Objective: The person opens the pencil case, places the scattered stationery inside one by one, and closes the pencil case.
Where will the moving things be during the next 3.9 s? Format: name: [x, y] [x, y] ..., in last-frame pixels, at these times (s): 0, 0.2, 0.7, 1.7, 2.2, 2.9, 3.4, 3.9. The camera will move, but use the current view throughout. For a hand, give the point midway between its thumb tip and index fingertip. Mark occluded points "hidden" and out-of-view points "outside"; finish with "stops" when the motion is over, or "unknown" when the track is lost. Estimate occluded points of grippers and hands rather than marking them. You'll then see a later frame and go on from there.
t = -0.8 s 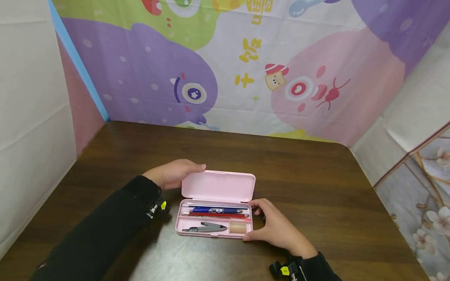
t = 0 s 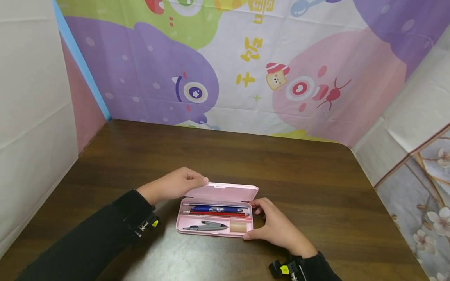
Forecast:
left hand: [201, 185] [207, 186] [209, 199] unknown

